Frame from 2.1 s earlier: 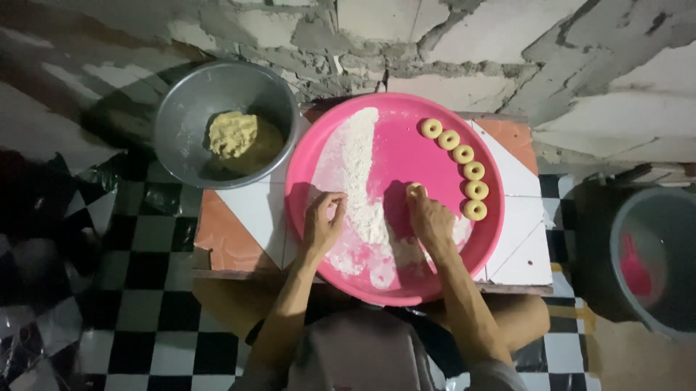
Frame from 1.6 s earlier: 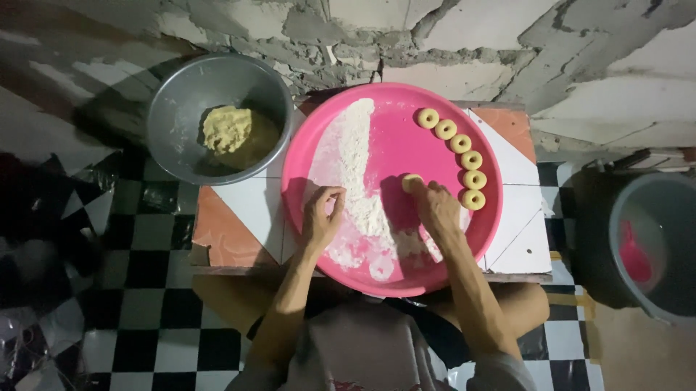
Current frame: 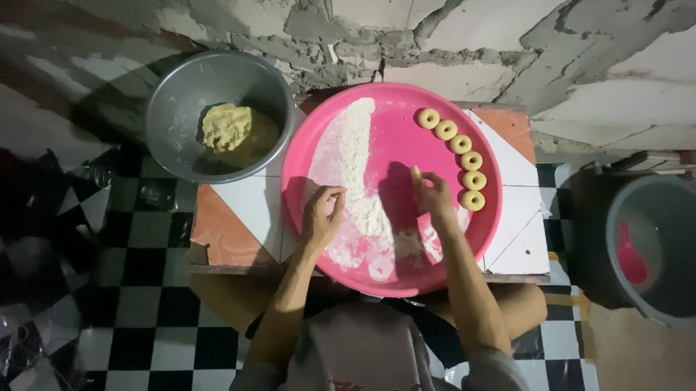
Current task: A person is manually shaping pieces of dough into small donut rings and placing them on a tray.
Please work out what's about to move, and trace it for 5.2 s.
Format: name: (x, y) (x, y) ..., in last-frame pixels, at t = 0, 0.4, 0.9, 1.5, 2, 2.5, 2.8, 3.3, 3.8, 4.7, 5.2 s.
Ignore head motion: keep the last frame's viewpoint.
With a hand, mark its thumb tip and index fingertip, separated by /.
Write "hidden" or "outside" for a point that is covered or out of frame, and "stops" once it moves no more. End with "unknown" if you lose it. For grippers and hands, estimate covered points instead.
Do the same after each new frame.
yellow dough ring: (415, 175) (409, 177) (411, 177) (411, 177) (421, 172) (414, 177) (423, 180) (418, 175) (380, 187) stops
left hand: (342, 197)/(346, 192) (342, 197)/(345, 192) (342, 197)/(346, 192) (343, 197)/(347, 191) (343, 197)/(346, 192) (341, 196)/(345, 191) (342, 197)/(345, 192) (345, 198)/(349, 192) (375, 158)/(396, 166) (382, 175)/(394, 181) (374, 178)/(392, 183)
right hand: (427, 172)/(418, 172) (406, 189)/(411, 177) (409, 185)/(412, 181) (407, 189)/(408, 181) (426, 166)/(424, 174) (405, 182)/(411, 177) (427, 171)/(422, 186) (410, 184)/(416, 181) (384, 210)/(387, 188) (379, 210)/(370, 189) (384, 208)/(363, 209)

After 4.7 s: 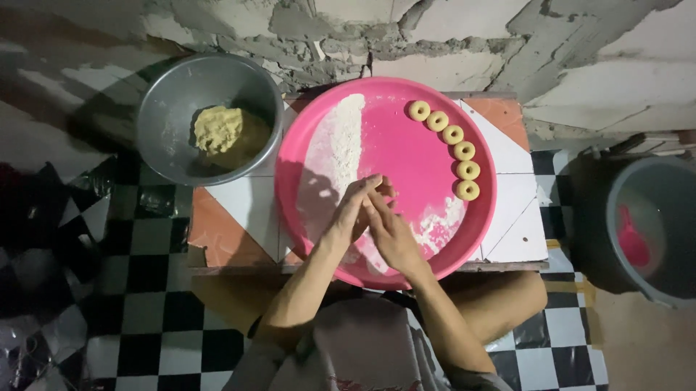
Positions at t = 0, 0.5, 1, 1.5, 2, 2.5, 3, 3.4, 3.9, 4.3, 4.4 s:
yellow dough ring: (372, 184) (374, 185) (367, 192) (365, 198) (370, 193) (409, 176) (413, 172) (412, 176) (403, 118) (411, 98) (411, 100)
left hand: (376, 174)/(388, 180) (367, 178)/(386, 181) (365, 187)/(381, 193) (362, 192)/(382, 198) (368, 185)/(376, 181) (361, 195)/(358, 189) (408, 191)/(406, 174) (416, 189)/(409, 175) (402, 131)/(396, 119) (411, 117)/(406, 106) (411, 112)/(406, 101)
right hand: (374, 209)/(364, 188) (377, 207)/(357, 209) (370, 224)/(362, 195) (392, 213)/(359, 197) (392, 202)/(364, 197) (404, 188)/(408, 185) (459, 212)/(457, 201) (451, 236)/(459, 219) stops

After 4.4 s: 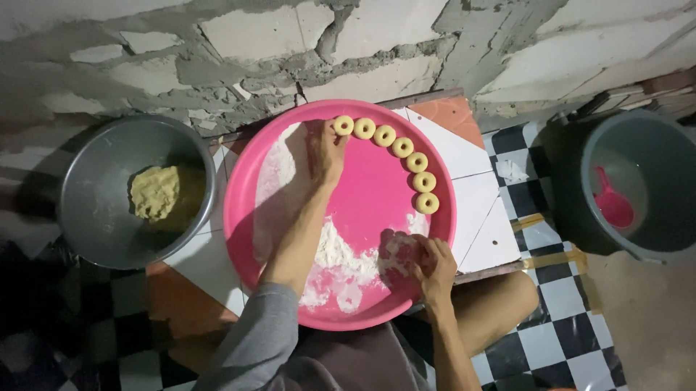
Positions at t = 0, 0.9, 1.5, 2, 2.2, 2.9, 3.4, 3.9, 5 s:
yellow dough ring: (343, 126) (325, 124) stops
small piece of yellow dough: hidden hidden hidden hidden hidden hidden hidden (117, 183) (80, 181)
left hand: (348, 136)/(340, 126) (148, 205)/(119, 180) (149, 202)/(141, 191) (147, 198)/(136, 186) (142, 196)/(133, 179) (134, 215)/(132, 184) (134, 205)/(131, 179) (119, 192)/(115, 177) (76, 180)/(75, 173)
right hand: (407, 259)/(414, 238) (168, 217)/(155, 199) (172, 202)/(176, 176) (176, 194)/(182, 172) (176, 192)/(180, 173) (162, 182)/(167, 171) (174, 184)/(184, 169) (174, 184)/(159, 165) (171, 187)/(160, 173)

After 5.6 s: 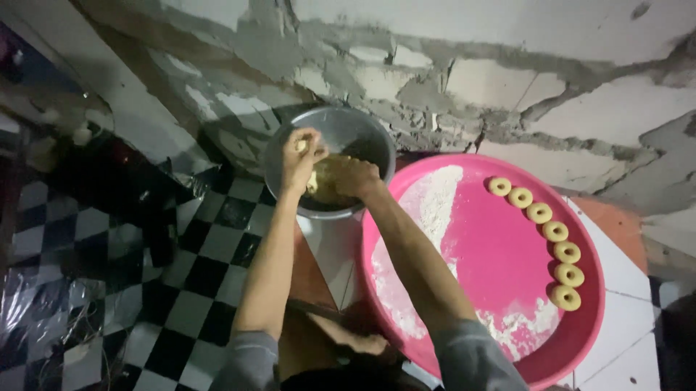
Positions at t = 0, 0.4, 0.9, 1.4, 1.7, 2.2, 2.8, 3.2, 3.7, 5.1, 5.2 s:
small piece of yellow dough: (302, 146) (395, 194) (456, 229) (482, 252) (465, 249) (458, 258) (454, 256) (477, 259) (500, 271) (480, 260) (481, 256)
left hand: (315, 136)/(316, 134) (385, 198)/(384, 206) (464, 247)/(471, 221) (486, 275)/(489, 245) (458, 255)/(463, 240) (462, 262)/(460, 256) (461, 245)/(462, 254) (388, 189)/(392, 197) (493, 248)/(498, 225) (498, 286)/(495, 231) (496, 271)/(487, 225)
right hand: (343, 179)/(349, 178) (421, 209)/(426, 188) (496, 246)/(477, 258) (519, 249)/(481, 237) (481, 251)/(473, 230) (453, 266)/(464, 245) (453, 260)/(452, 251) (465, 252)/(464, 256) (504, 252)/(520, 235) (483, 244)/(463, 246) (478, 248)/(464, 251)

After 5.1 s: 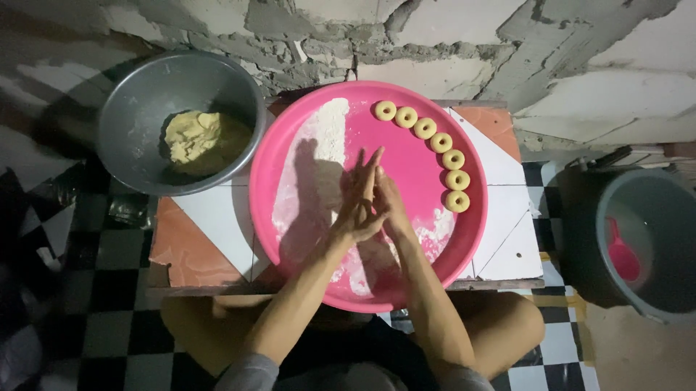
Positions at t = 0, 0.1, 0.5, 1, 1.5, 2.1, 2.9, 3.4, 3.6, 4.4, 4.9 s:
small piece of yellow dough: (374, 182) (375, 178) (384, 176) (346, 179) (345, 184) (357, 181) (347, 180) (340, 183) (341, 180) (377, 176) (345, 176)
left hand: (391, 204)/(379, 150) (390, 189)/(373, 145) (385, 187)/(383, 156) (353, 183)/(357, 176) (338, 165)/(349, 191) (351, 170)/(362, 160) (351, 171)/(359, 171) (330, 160)/(345, 181) (334, 166)/(336, 155) (387, 185)/(386, 158) (340, 164)/(348, 172)
right hand: (375, 166)/(360, 172) (371, 171)/(360, 177) (383, 168)/(373, 176) (393, 168)/(386, 159) (382, 172)/(366, 168) (357, 190)/(349, 170) (377, 172)/(367, 159) (360, 180)/(355, 167) (343, 195)/(347, 167) (382, 164)/(372, 177) (382, 170)/(363, 168)

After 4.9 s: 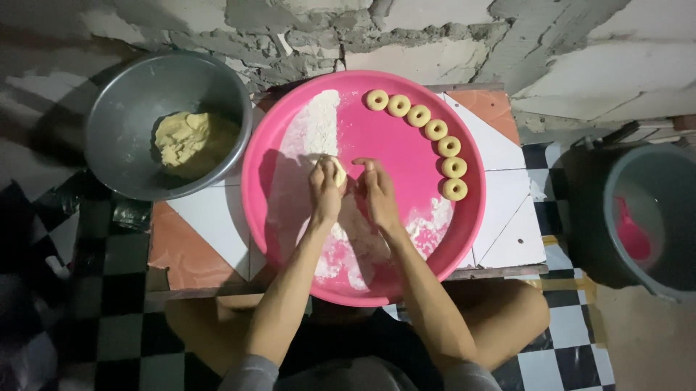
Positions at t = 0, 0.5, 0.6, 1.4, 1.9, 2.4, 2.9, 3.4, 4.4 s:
small piece of yellow dough: (335, 172) (330, 173) (333, 176) (367, 173) (331, 169) (333, 181) (331, 175) (365, 179) (332, 181)
left hand: (329, 160)/(338, 168) (314, 156)/(324, 159) (322, 166)/(317, 153) (379, 187)/(374, 151) (331, 162)/(340, 174) (334, 162)/(342, 176) (333, 159)/(338, 159) (379, 191)/(378, 156) (320, 163)/(334, 179)
right hand: (372, 164)/(353, 163) (347, 176)/(343, 161) (341, 180)/(341, 159) (373, 163)/(361, 172) (369, 165)/(347, 183) (355, 170)/(344, 176) (338, 182)/(338, 167) (373, 168)/(358, 177) (368, 174)/(348, 169)

